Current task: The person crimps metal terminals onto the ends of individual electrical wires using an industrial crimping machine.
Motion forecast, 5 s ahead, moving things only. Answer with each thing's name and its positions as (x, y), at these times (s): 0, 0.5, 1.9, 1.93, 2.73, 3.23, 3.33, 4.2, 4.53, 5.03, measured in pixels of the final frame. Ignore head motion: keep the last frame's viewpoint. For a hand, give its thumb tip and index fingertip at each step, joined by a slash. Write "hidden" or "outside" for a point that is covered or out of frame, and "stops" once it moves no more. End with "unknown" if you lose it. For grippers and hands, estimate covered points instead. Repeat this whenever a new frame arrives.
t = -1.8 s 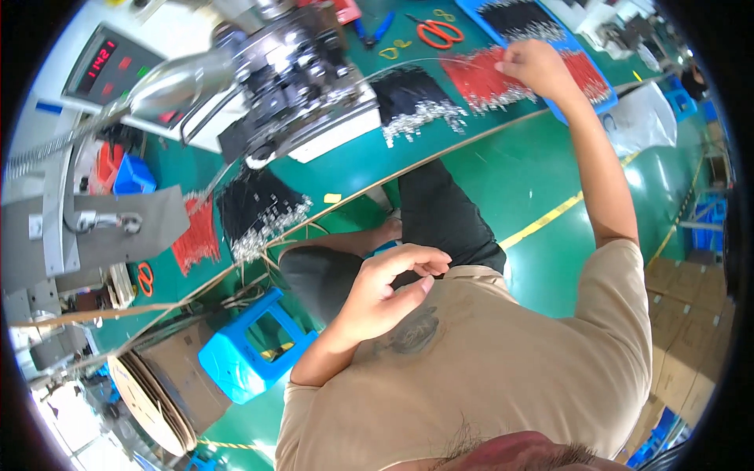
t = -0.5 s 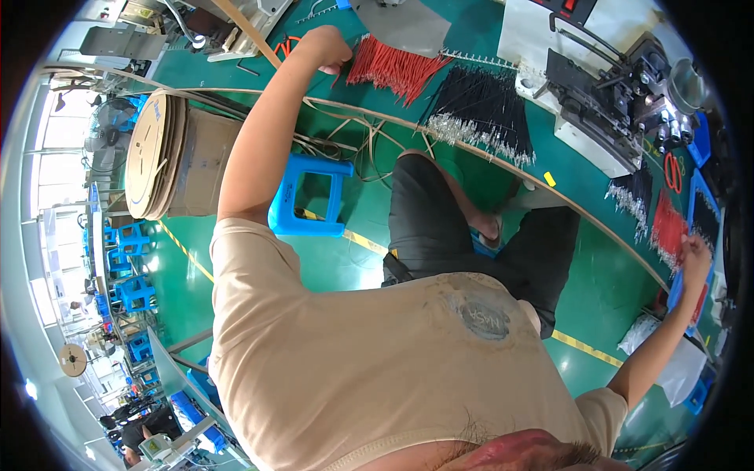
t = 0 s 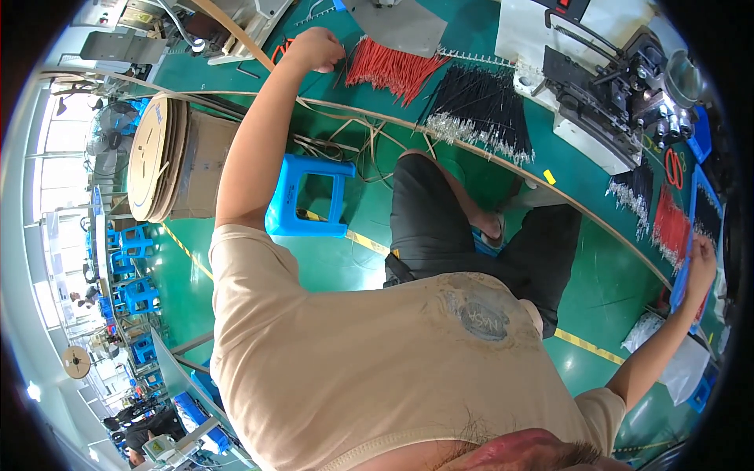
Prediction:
pair of short red wires: hidden hidden (640, 253) (640, 254) (611, 227) (605, 234) (604, 234) (597, 238) (596, 241) (594, 255)
left hand: (343, 53)/(341, 52) (334, 57)/(343, 53) (535, 211)/(546, 193) (553, 223)/(564, 203) (587, 246)/(593, 235) (599, 239)/(601, 240) (595, 241)/(598, 240) (591, 245)/(593, 244) (591, 245)/(592, 246) (586, 236)/(589, 230)
right hand: (696, 238)/(692, 240) (696, 242)/(692, 246) (674, 249)/(673, 238) (668, 247)/(666, 235) (618, 229)/(614, 223) (615, 232)/(612, 225) (617, 230)/(613, 221) (610, 234)/(604, 227) (609, 235)/(603, 228) (606, 241)/(602, 237)

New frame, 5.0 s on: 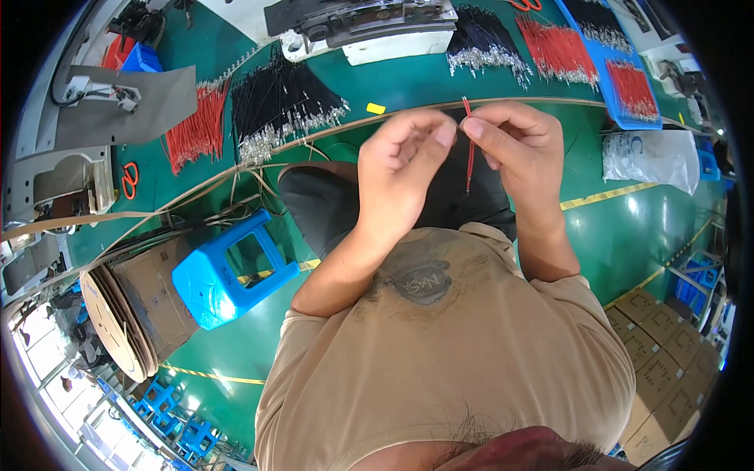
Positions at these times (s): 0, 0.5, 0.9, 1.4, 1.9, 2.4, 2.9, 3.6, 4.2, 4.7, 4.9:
pair of short red wires: (471, 146) (460, 167) (454, 65) (444, 50) (445, 52) (450, 88) (519, 111) (620, 79) hidden hidden hidden
left hand: (449, 135)/(450, 125) (434, 124)/(439, 111) (411, 83)/(429, 75) (426, 104)/(445, 106) (433, 108)/(450, 114) (411, 65)/(430, 58) (491, 107)/(489, 94) (464, 133)/(465, 123) (407, 121)/(400, 117) (430, 142)/(420, 139) (320, 153)/(313, 150)
right hand: (473, 122)/(468, 121) (451, 137)/(448, 142) (447, 34)/(447, 43) (440, 19)/(437, 26) (442, 16)/(439, 25) (448, 61)/(446, 67) (526, 125)/(532, 125) (615, 85)/(625, 90) (589, 44)/(595, 45) (580, 48)/(589, 50) (582, 46)/(589, 53)

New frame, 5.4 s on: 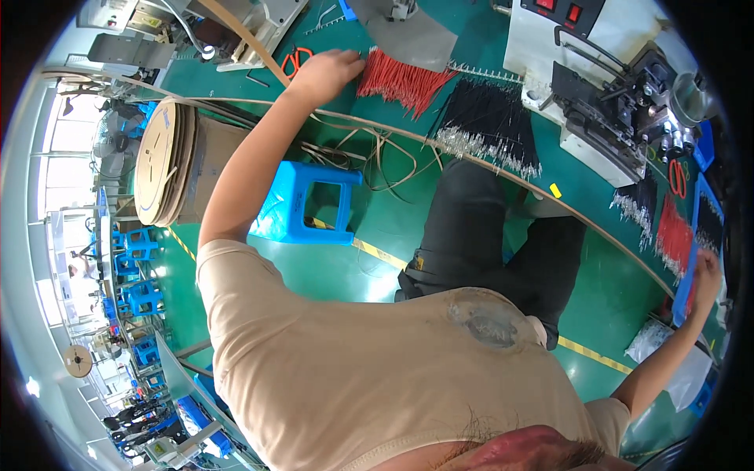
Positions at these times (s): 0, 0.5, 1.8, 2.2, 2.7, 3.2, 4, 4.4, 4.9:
pair of short red wires: hidden hidden (581, 240) (584, 237) (579, 247) (574, 248) (575, 264) (571, 281) (620, 199)
left hand: (345, 74)/(359, 64) (333, 73)/(339, 67) (557, 256)/(565, 252) (574, 248)/(574, 247) (576, 253)/(574, 257) (573, 251)/(572, 259) (572, 245)/(574, 245) (585, 241)/(585, 243) (587, 201)/(596, 209)
right hand: (700, 252)/(698, 257) (704, 252)/(701, 249) (590, 236)/(584, 237) (589, 238)/(585, 233) (593, 238)/(589, 232) (589, 239)/(581, 234) (588, 247)/(582, 247) (580, 256)/(575, 258) (631, 174)/(628, 178)

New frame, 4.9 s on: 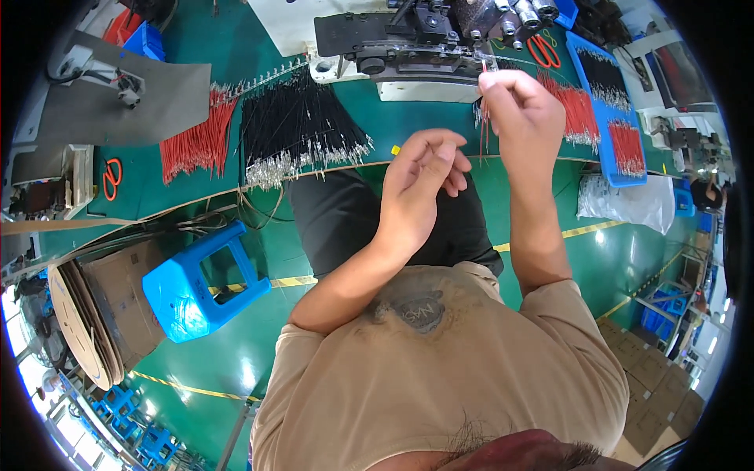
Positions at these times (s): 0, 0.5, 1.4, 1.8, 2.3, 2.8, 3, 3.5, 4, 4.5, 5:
pair of short red wires: (484, 115) (482, 107) (482, 114) (498, 179) (616, 143) hidden hidden hidden hidden hidden hidden
left hand: (443, 144)/(461, 143) (444, 154)/(460, 159) (450, 156)/(462, 160) (487, 137)/(487, 131) (546, 183)/(546, 168) (470, 204)/(474, 196) (356, 198)/(359, 187) (164, 138)/(156, 139) (161, 136)/(156, 147) (133, 150)/(133, 156) (134, 147)/(135, 152)
right hand: (485, 81)/(483, 87) (484, 74)/(478, 76) (488, 81)/(482, 86) (494, 158)/(491, 165) (615, 152)/(615, 152) (575, 105)/(583, 108) (586, 110)/(594, 115) (591, 96)/(591, 100) (597, 94)/(593, 88) (625, 120)/(616, 102) (620, 135)/(611, 121)

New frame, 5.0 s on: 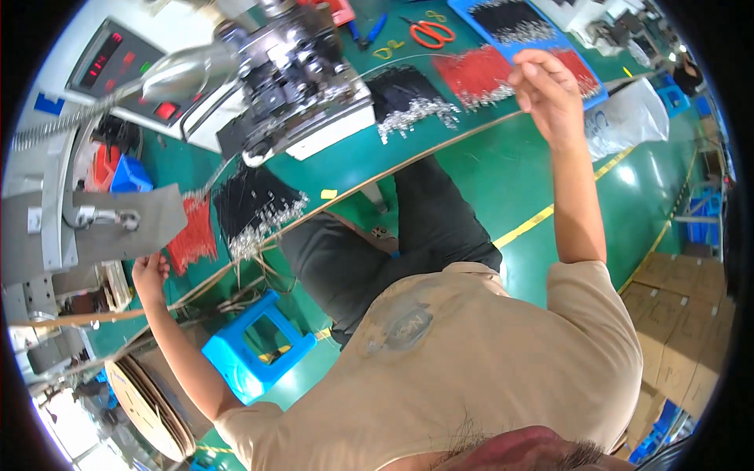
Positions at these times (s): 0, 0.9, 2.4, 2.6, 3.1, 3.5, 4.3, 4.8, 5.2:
pair of short red wires: hidden (360, 212) (392, 184) (390, 187) (389, 190) (391, 189) (394, 196) (391, 185) (400, 203)
left hand: (155, 249)/(157, 252) (319, 222)/(323, 212) (392, 200)/(390, 195) (390, 202)/(389, 198) (391, 203)/(389, 202) (385, 201)/(388, 201) (382, 209)/(387, 210) (382, 195)/(389, 194) (381, 164)/(385, 159)
right hand: (532, 66)/(517, 59) (370, 207)/(363, 198) (396, 174)/(396, 168) (393, 175)/(394, 172) (390, 177)/(392, 171) (393, 177)/(396, 172) (399, 186)/(388, 183) (392, 172)/(385, 171) (396, 174)/(397, 175)

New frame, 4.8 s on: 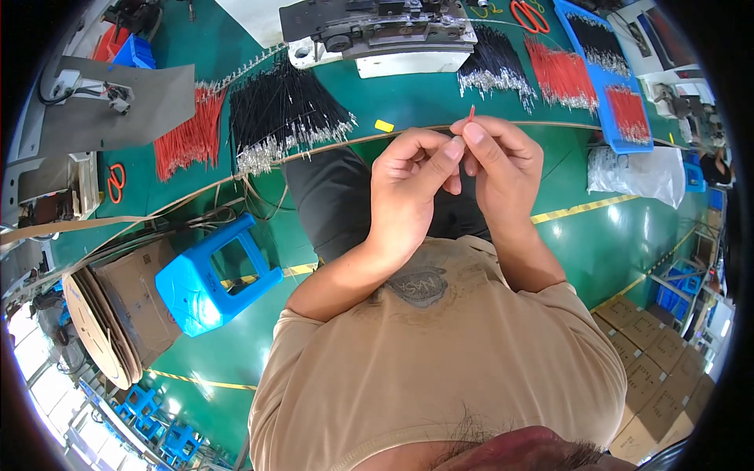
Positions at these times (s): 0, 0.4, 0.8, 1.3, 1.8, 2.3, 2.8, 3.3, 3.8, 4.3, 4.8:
pair of short red wires: (464, 141) (468, 164) (466, 159) (465, 78) (461, 72) (461, 81) (462, 91) (470, 128) (615, 97) hidden hidden
left hand: (453, 149)/(458, 150) (465, 115)/(468, 112) (449, 110)/(455, 107) (425, 103)/(439, 102) (430, 110)/(445, 108) (430, 112)/(444, 110) (423, 102)/(436, 97) (454, 105)/(455, 103) (503, 157)/(506, 143) (483, 167)/(488, 150) (363, 166)/(362, 147)
right hand: (471, 129)/(460, 124) (472, 132)/(470, 134) (462, 125)/(460, 131) (465, 42)/(454, 44) (463, 39)/(452, 42) unknown

